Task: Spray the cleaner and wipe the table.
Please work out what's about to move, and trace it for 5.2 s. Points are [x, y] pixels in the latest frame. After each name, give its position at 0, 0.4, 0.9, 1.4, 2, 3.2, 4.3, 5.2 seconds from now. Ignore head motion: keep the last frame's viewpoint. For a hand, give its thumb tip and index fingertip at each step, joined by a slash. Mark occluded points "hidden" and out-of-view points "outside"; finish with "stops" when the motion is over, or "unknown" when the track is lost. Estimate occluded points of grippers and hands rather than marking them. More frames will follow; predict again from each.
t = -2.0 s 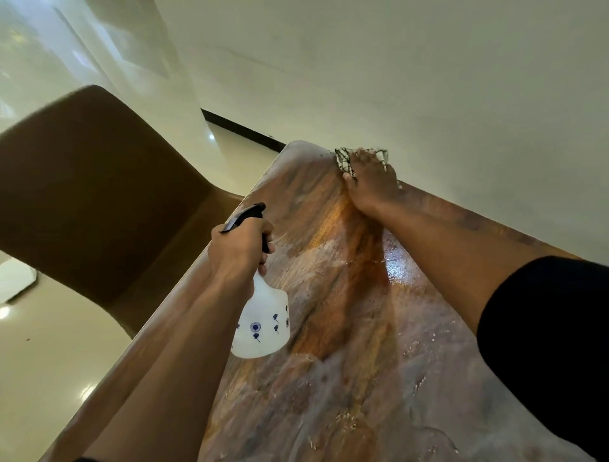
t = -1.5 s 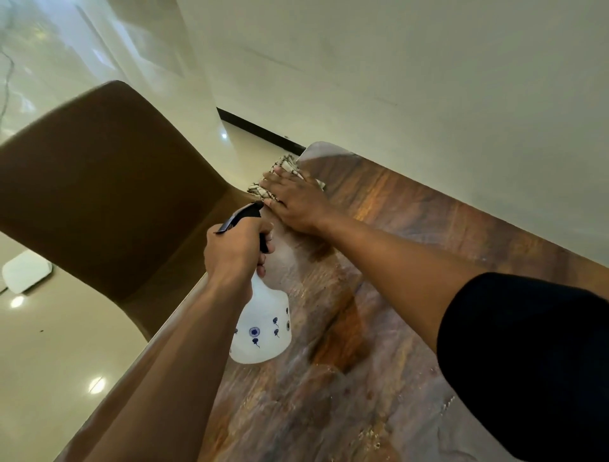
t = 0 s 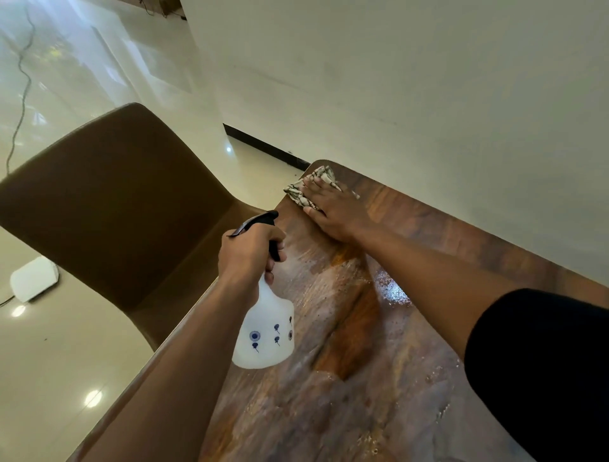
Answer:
white spray bottle with black trigger: [264, 311] [265, 299] [287, 369] [352, 458] outside [254, 398] outside outside
folded checkered cloth: [314, 188] [442, 217] [369, 287] [590, 330] [376, 322] [359, 215] [297, 210] [307, 246]
left hand: [281, 237]/[283, 245] [281, 230]/[281, 234] [325, 289]/[329, 285] [392, 365]/[405, 354] [370, 379]/[378, 364] [272, 310]/[276, 315] [187, 351]/[194, 366] [189, 399]/[194, 407]
right hand: [307, 205]/[304, 184] [419, 223]/[435, 204] [363, 316]/[358, 284] [559, 331]/[577, 313] [363, 356]/[353, 317] [345, 231]/[350, 204] [275, 226]/[282, 202] [288, 266]/[294, 238]

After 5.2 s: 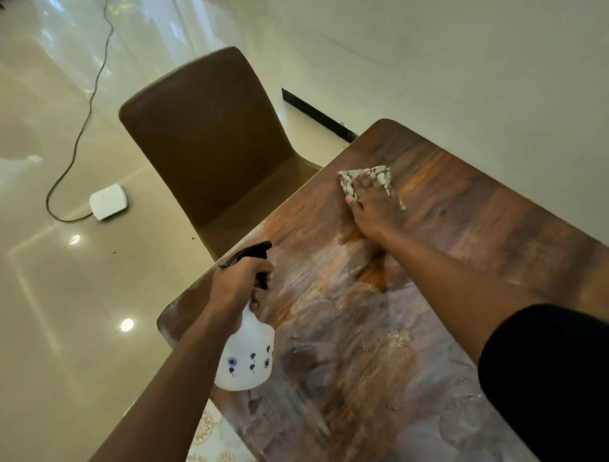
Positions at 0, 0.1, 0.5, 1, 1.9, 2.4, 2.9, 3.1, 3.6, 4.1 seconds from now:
white spray bottle with black trigger: [247, 333] [250, 347] [266, 387] [251, 402] [215, 414] [213, 412] [180, 427] [174, 431] [164, 438] [159, 456]
folded checkered cloth: [367, 183] [349, 208] [397, 237] [303, 266] [287, 245] [271, 247] [266, 243] [212, 295] [283, 210] [174, 319]
left hand: [270, 268]/[272, 274] [272, 280]/[273, 290] [296, 312]/[299, 290] [268, 321]/[275, 321] [233, 332]/[234, 343] [226, 328]/[229, 331] [188, 344]/[189, 350] [178, 349]/[182, 350] [167, 356]/[174, 347] [161, 369]/[167, 375]
right hand: [349, 196]/[356, 175] [337, 226]/[340, 202] [387, 255]/[388, 228] [288, 295]/[291, 265] [269, 266]/[276, 236] [262, 270]/[261, 239] [247, 263]/[253, 233] [202, 327]/[199, 294] [264, 225]/[271, 200] [174, 357]/[157, 326]

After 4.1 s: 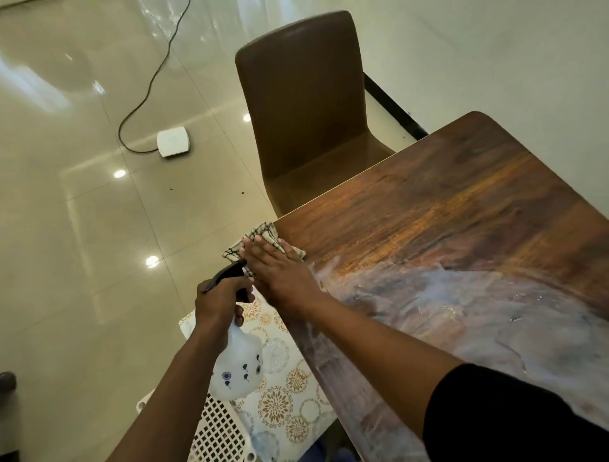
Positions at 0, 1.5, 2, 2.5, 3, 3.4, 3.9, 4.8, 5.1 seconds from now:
white spray bottle with black trigger: [238, 348] [265, 433] [270, 450] outside outside outside outside outside outside
folded checkered cloth: [259, 246] [310, 321] [285, 263] [321, 267] [349, 376] [323, 343] [286, 289] [364, 410] outside
left hand: [247, 282]/[250, 288] [275, 350]/[281, 349] [276, 370]/[281, 359] [289, 391]/[290, 375] [297, 402]/[301, 391] [299, 398]/[304, 401] [285, 384]/[287, 368] [306, 452]/[316, 423] outside
right hand: [255, 277]/[244, 248] [305, 356]/[296, 322] [276, 288]/[273, 255] [307, 290]/[308, 256] [347, 418]/[339, 378] [315, 382]/[313, 342] [275, 319]/[276, 282] [341, 448]/[355, 403] outside

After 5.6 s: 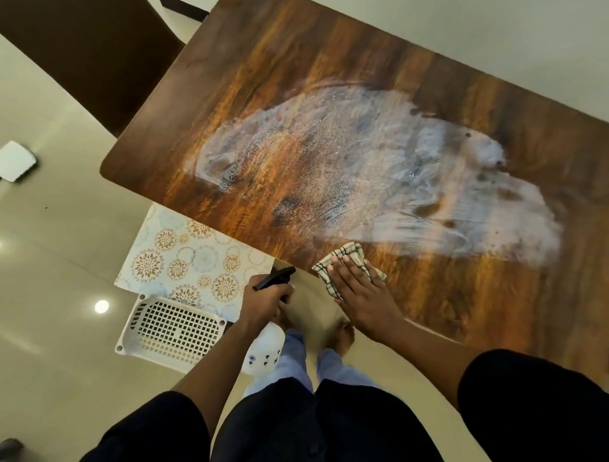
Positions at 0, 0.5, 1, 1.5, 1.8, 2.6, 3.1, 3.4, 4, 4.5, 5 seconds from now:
white spray bottle with black trigger: [266, 337] [277, 340] [305, 344] [255, 328] [223, 312] [311, 329] [381, 355] [402, 350] [469, 374] [471, 369] [464, 354]
folded checkered cloth: [343, 267] [306, 248] [415, 281] [304, 251] [268, 230] [450, 314] [482, 332] [459, 323] [595, 395] [513, 363] [593, 371]
left hand: [288, 291]/[284, 297] [293, 290]/[292, 292] [327, 295]/[327, 303] [278, 280]/[280, 276] [243, 261]/[247, 256] [348, 295]/[351, 296] [427, 327]/[415, 329] [445, 321]/[440, 326] [532, 367]/[514, 358] [518, 354]/[529, 360] [512, 333]/[517, 339]
right hand: [339, 297]/[335, 267] [300, 280]/[298, 248] [402, 304]/[410, 274] [298, 281]/[294, 251] [262, 262]/[260, 231] [431, 336]/[445, 310] [459, 346]/[472, 322] [440, 346]/[447, 318] [578, 403]/[587, 384] [491, 382]/[499, 355] [568, 367]/[585, 354]

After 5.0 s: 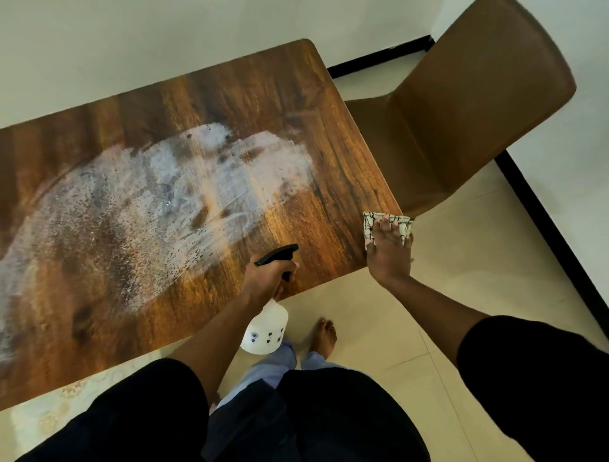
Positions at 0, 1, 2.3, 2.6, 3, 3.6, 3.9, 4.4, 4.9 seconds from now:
white spray bottle with black trigger: [267, 315] [203, 292] [233, 256] [233, 251] [236, 238] [243, 221] [252, 213] [237, 223] [225, 233]
folded checkered cloth: [387, 229] [321, 207] [261, 198] [277, 149] [288, 137] [292, 113] [309, 93] [235, 155] [279, 119]
left hand: [293, 265]/[295, 268] [233, 247]/[234, 252] [225, 208]/[222, 196] [227, 207]/[224, 195] [232, 196]/[231, 182] [244, 180]/[248, 184] [251, 171]/[254, 182] [230, 184]/[235, 188] [219, 198]/[218, 177]
right hand: [371, 241]/[377, 220] [301, 222]/[314, 199] [264, 223]/[249, 201] [275, 166]/[269, 149] [279, 159]/[275, 135] [288, 131]/[286, 111] [295, 110]/[300, 90] [240, 174]/[228, 158] [270, 140]/[267, 118]

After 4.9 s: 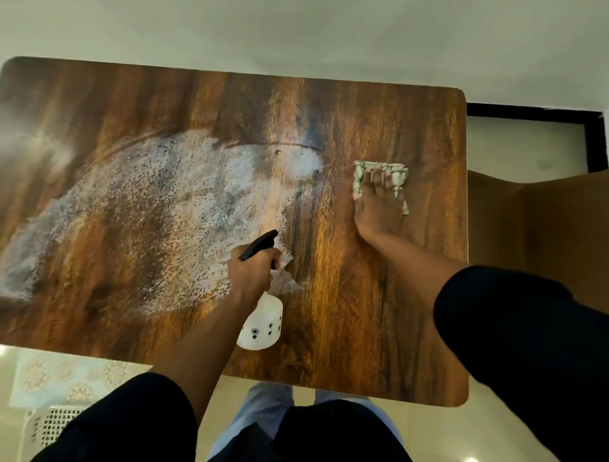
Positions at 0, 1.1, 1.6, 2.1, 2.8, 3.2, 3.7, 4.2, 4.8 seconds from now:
white spray bottle with black trigger: [263, 308] [190, 333] [168, 322] [188, 308] [208, 299] [222, 272] [215, 249] [211, 247] [206, 253]
folded checkered cloth: [381, 180] [279, 254] [299, 256] [259, 278] [370, 228] [277, 214] [369, 142] [275, 159] [269, 153]
left hand: [274, 258]/[284, 241] [214, 278]/[219, 263] [201, 268]/[201, 261] [216, 258]/[221, 241] [234, 251]/[241, 243] [244, 226]/[249, 218] [231, 200]/[234, 184] [227, 200]/[231, 190] [225, 207]/[226, 192]
right hand: [359, 199]/[368, 171] [261, 278]/[268, 246] [289, 274]/[297, 243] [243, 306]/[250, 273] [350, 241]/[364, 218] [263, 241]/[265, 216] [349, 153]/[363, 131] [270, 182]/[268, 157] [254, 172]/[257, 148]

